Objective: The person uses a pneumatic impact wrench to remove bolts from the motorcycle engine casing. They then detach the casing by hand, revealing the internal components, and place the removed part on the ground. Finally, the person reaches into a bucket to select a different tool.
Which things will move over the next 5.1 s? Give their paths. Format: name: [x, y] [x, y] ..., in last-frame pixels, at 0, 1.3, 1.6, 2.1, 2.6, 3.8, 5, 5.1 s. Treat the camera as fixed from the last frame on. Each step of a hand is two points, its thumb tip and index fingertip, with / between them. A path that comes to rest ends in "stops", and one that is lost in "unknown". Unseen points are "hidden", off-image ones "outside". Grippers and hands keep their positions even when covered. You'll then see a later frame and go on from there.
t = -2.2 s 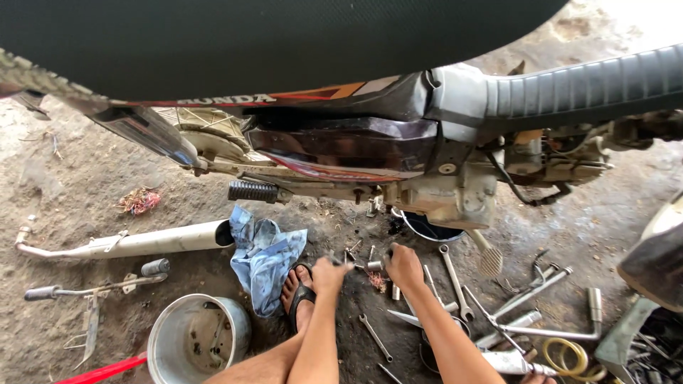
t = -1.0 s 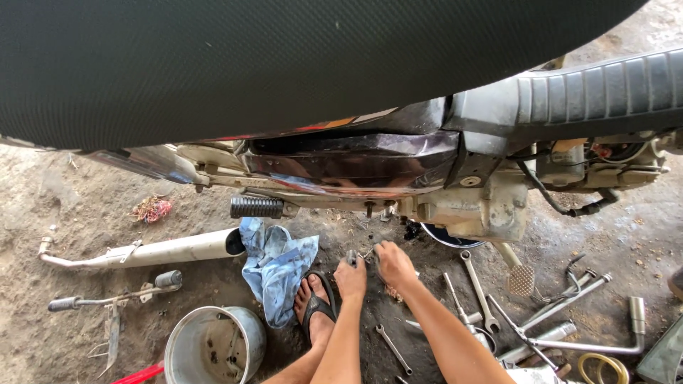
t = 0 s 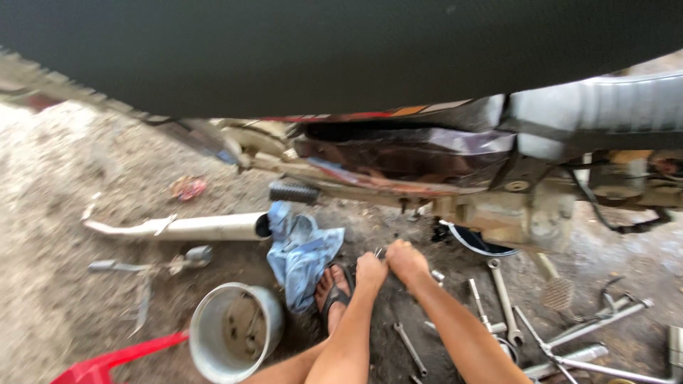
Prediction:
silver engine side casing: [514, 217] [514, 217] [514, 217] [473, 209] [474, 207] [489, 206] [481, 201] [482, 200]
left hand: [383, 257]/[374, 260] [407, 219]/[407, 219] [394, 189]/[408, 188] [399, 186]/[416, 181] [399, 188]/[411, 182] [411, 200]/[435, 187] [433, 204]/[456, 191] [433, 205]/[457, 192]
right hand: [394, 257]/[396, 252] [538, 280]/[532, 285] [537, 214]/[529, 224] [488, 201]/[489, 219] [488, 199]/[486, 217] [538, 199]/[517, 222] [540, 206]/[527, 220] [543, 207]/[529, 218]

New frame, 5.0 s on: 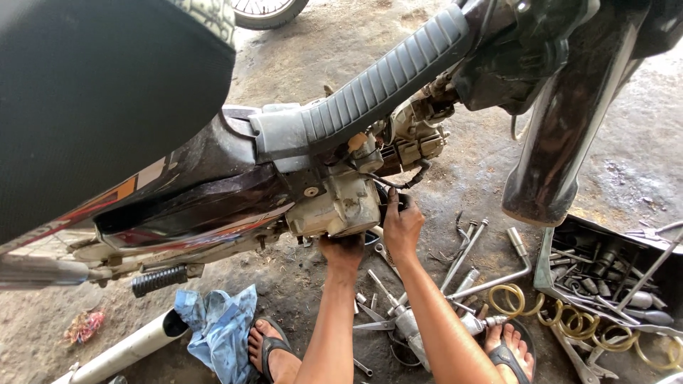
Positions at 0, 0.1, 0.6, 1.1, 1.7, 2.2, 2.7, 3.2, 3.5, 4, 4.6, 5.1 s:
silver engine side casing: [334, 209] [335, 208] [333, 208] [333, 209] [332, 213] [335, 213] [334, 211] [335, 209] [337, 209] [338, 213] [344, 214] [348, 212]
left hand: [323, 223]/[338, 203] [325, 224]/[340, 204] [323, 225]/[341, 205] [325, 226]/[346, 206] [321, 226]/[338, 206] [311, 226]/[333, 210] [313, 230]/[326, 212] [315, 229]/[325, 212] [308, 230]/[320, 211] [305, 234]/[320, 218] [286, 239]/[294, 217] [297, 232]/[310, 228]
right hand: [392, 190]/[394, 203] [393, 190]/[394, 201] [392, 188]/[394, 200] [391, 190]/[391, 198] [399, 195]/[386, 202] [385, 193]/[372, 198] [383, 185]/[370, 190] [387, 186]/[374, 189] [386, 185]/[374, 188] [388, 186]/[374, 190] [384, 190]/[369, 191] [397, 189]/[392, 186]

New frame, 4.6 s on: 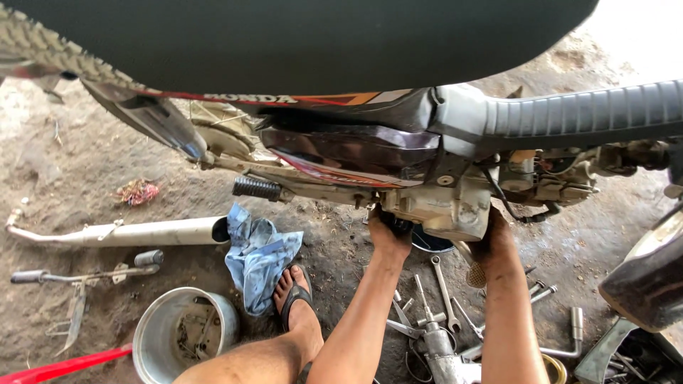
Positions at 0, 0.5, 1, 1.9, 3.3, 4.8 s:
metal bracket with rubber footpeg: [288, 192] [288, 192] [288, 192] [288, 192] [290, 192] [302, 225]
T-handle socket wrench: hidden hidden [535, 296] [462, 323] [371, 274] [413, 282]
left hand: [377, 203]/[393, 187] [382, 202]/[392, 205] [394, 236]/[390, 239] [428, 278]/[425, 285] [313, 190]/[311, 184] [302, 230]/[294, 234]
right hand: [488, 205]/[471, 199] [506, 210]/[500, 205] [499, 280]/[514, 293] [472, 289]/[469, 313] [392, 301]/[391, 297] [434, 301]/[437, 295]

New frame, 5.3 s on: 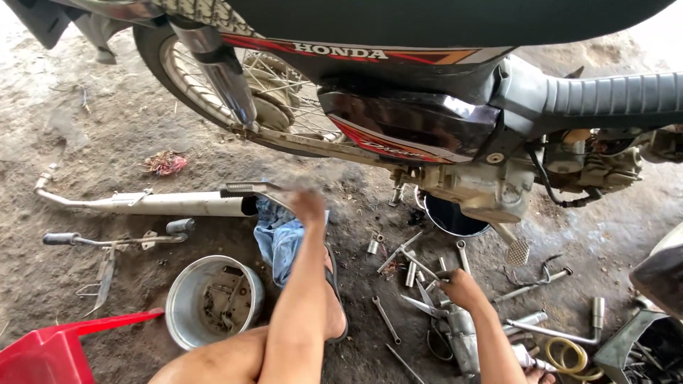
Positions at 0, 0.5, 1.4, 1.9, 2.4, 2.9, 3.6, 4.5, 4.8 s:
metal bracket with rubber footpeg: [269, 193] [281, 182] stops
T-handle socket wrench: [420, 266] [422, 267] [412, 251] [421, 230] [413, 204] [412, 199] [394, 195] [384, 200] [386, 195]
left hand: [311, 187]/[302, 189] [379, 236]/[376, 235] [264, 203]/[257, 198] [396, 186]/[397, 175] [389, 185]/[387, 190] [384, 181]/[389, 180] [380, 166]/[371, 166] [373, 162]/[373, 177] [370, 165]/[352, 147]
right hand: [439, 284]/[439, 278] [443, 285]/[443, 279] [436, 263]/[437, 257] [446, 248]/[451, 234] [439, 221]/[436, 215] [433, 214]/[437, 208] [413, 222]/[411, 220] [383, 220]/[381, 219] [390, 216]/[390, 220]

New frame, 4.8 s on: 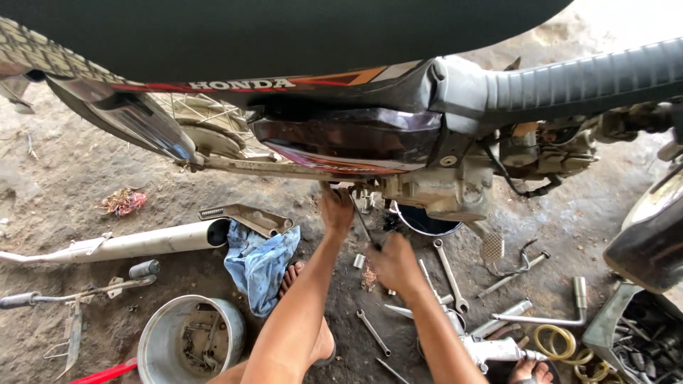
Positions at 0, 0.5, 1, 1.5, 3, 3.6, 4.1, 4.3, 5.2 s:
T-handle socket wrench: [362, 221] [367, 223] [363, 223] [357, 222] [421, 260] [429, 251] [428, 249] [426, 250] [432, 276]
left hand: [342, 190]/[320, 175] [350, 185]/[333, 179] [349, 184]/[336, 181] [349, 179]/[340, 180] [395, 234]/[396, 242] [395, 226]/[403, 232] [403, 229]/[405, 235] [402, 229]/[403, 227] [403, 233]/[413, 243]
right hand: [367, 246]/[370, 249] [373, 247]/[373, 241] [363, 248]/[368, 260] [356, 249]/[360, 255] [440, 284]/[441, 269] [455, 268]/[466, 258] [455, 263]/[470, 263] [449, 268]/[469, 271] [438, 251]/[459, 261]

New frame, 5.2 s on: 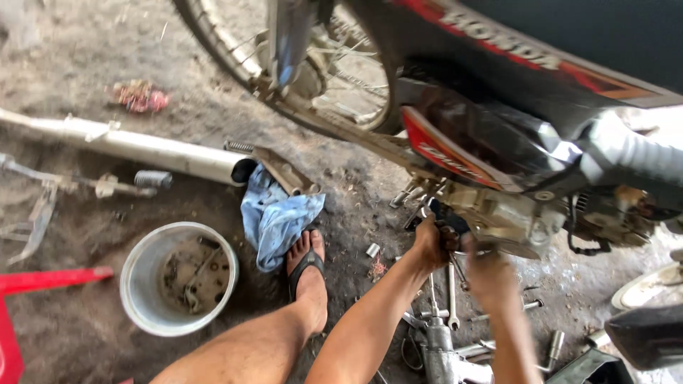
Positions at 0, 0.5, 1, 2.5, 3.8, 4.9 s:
silver engine side casing: [507, 221] [507, 221] [507, 221] [507, 221] [517, 203] [514, 208]
T-handle socket wrench: [457, 261] [449, 253] [443, 258] [427, 300] stops
left hand: [433, 213]/[444, 226] [438, 212]/[442, 220] [440, 207]/[441, 221] [435, 207]/[436, 214] [460, 194]/[458, 174] [452, 174]/[468, 168]
right hand: [477, 240]/[489, 256] [509, 230]/[496, 225] [481, 236]/[479, 265] [456, 276]/[459, 270] [568, 208]/[545, 217] [581, 198]/[548, 209]

